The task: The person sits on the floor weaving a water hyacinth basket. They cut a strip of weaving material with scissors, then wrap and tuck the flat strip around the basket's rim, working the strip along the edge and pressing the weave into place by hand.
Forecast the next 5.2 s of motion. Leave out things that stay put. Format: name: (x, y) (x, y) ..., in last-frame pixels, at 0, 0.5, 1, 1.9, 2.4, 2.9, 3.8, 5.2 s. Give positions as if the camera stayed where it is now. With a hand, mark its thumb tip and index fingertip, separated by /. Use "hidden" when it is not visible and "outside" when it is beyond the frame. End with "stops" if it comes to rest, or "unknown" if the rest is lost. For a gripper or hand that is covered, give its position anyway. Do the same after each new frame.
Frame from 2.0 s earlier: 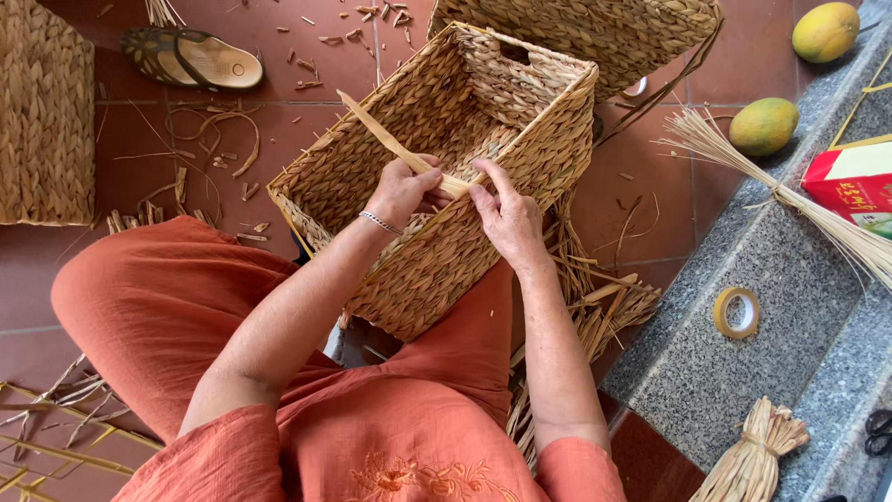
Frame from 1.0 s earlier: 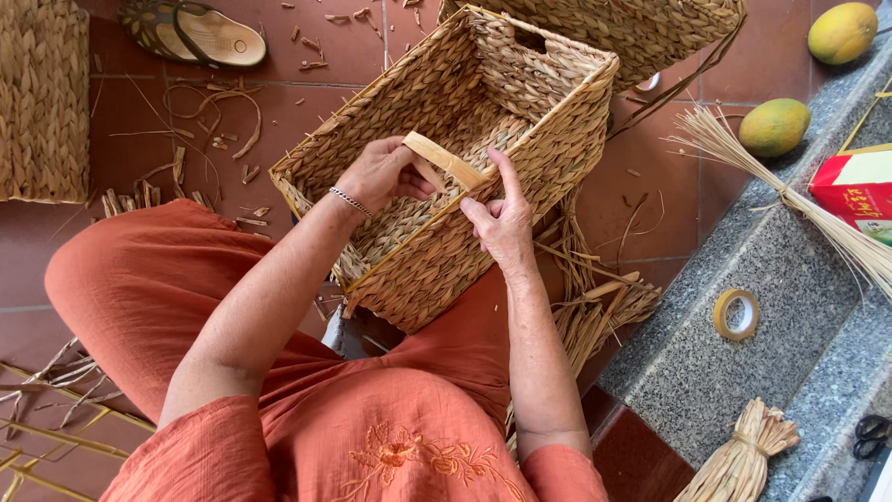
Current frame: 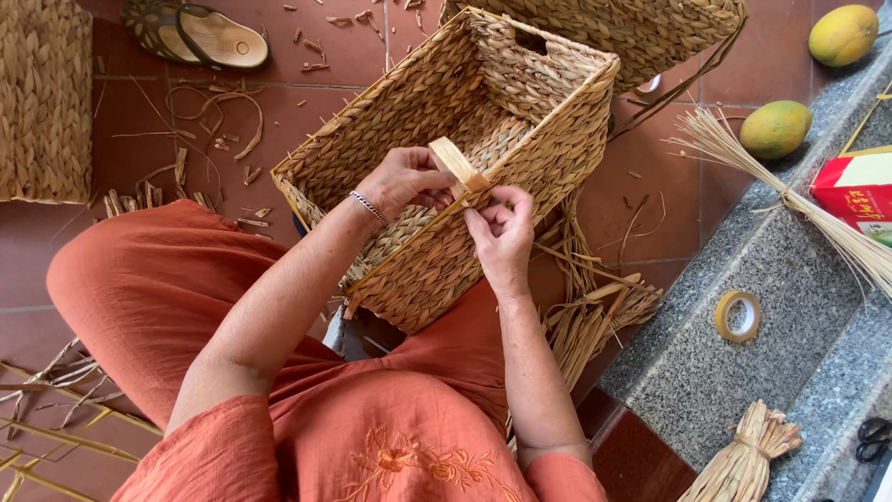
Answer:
flat water hyacinth strip: (452, 160) (463, 207) (459, 241) (458, 234) (461, 230) (408, 147) (430, 179) (446, 189)
left hand: (456, 177)/(451, 173) (459, 178)/(459, 175) (460, 197)/(464, 172) (444, 212)/(446, 200) (453, 208)/(453, 195) (450, 171)/(451, 185) (390, 170)/(397, 162) (447, 196)/(452, 189)
right hand: (468, 209)/(492, 188) (472, 244)/(472, 257) (462, 287)/(459, 297) (452, 262)/(446, 270) (459, 256)/(454, 281) (476, 200)/(473, 177) (453, 211)/(472, 167) (458, 219)/(478, 192)

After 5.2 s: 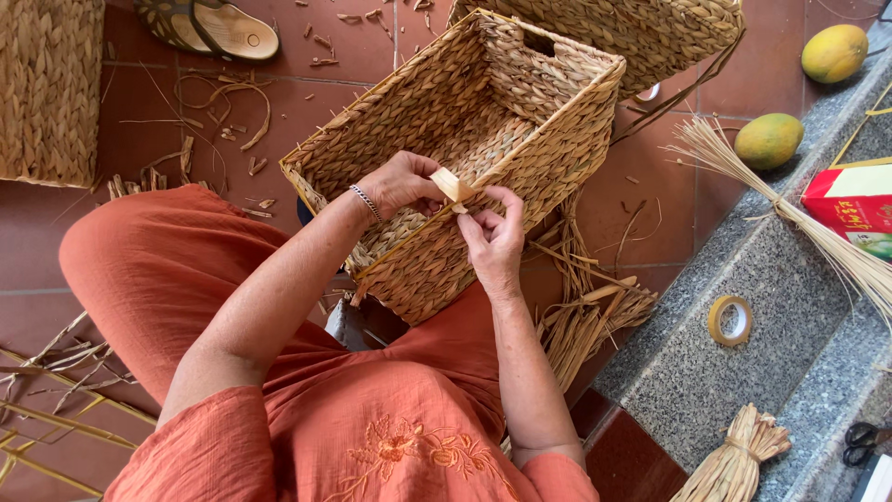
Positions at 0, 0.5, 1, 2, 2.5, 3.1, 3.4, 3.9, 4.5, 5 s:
flat water hyacinth strip: (450, 185) (456, 210) (453, 240) (451, 244) (456, 228) (421, 180) (438, 195) (435, 194) (444, 206) (442, 206)
left hand: (451, 193)/(456, 186) (453, 195)/(450, 186) (449, 216)/(461, 190) (437, 229)/(440, 214) (452, 225)/(456, 197) (428, 192)/(398, 143) (412, 206)/(426, 176) (421, 195)/(426, 183) (442, 212)/(444, 198) (435, 207)/(443, 194)
right hand: (462, 215)/(483, 189) (465, 237)/(464, 250) (453, 273)/(454, 281) (449, 270)/(447, 283) (465, 246)/(460, 273) (452, 200)/(458, 193) (449, 209)/(456, 185) (445, 224)/(456, 185) (448, 224)/(480, 185) (445, 222)/(453, 221)

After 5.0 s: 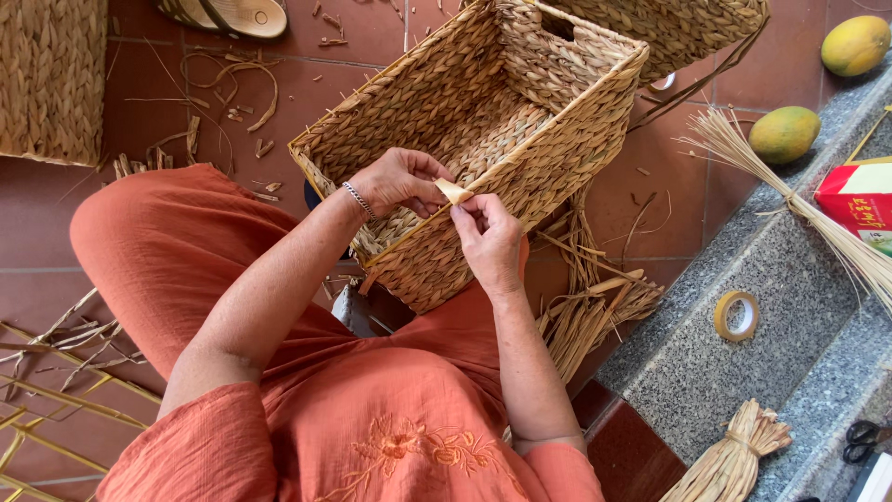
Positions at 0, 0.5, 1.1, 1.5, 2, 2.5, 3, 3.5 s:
flat water hyacinth strip: (452, 192) (456, 221) (455, 224) (451, 233) (456, 230) (423, 187) (434, 198) (436, 204)
left hand: (444, 194)/(452, 180) (441, 203)/(454, 189) (445, 215)/(450, 184) (435, 235)/(444, 204) (441, 232)/(452, 202) (433, 188)/(427, 174) (419, 206)/(432, 188) (425, 207)/(430, 196)
right hand: (454, 209)/(463, 208) (468, 245)/(470, 250) (464, 238)/(461, 250) (449, 257)/(450, 276) (457, 253)/(461, 277) (460, 201)/(462, 181) (445, 223)/(465, 174) (443, 225)/(468, 178)

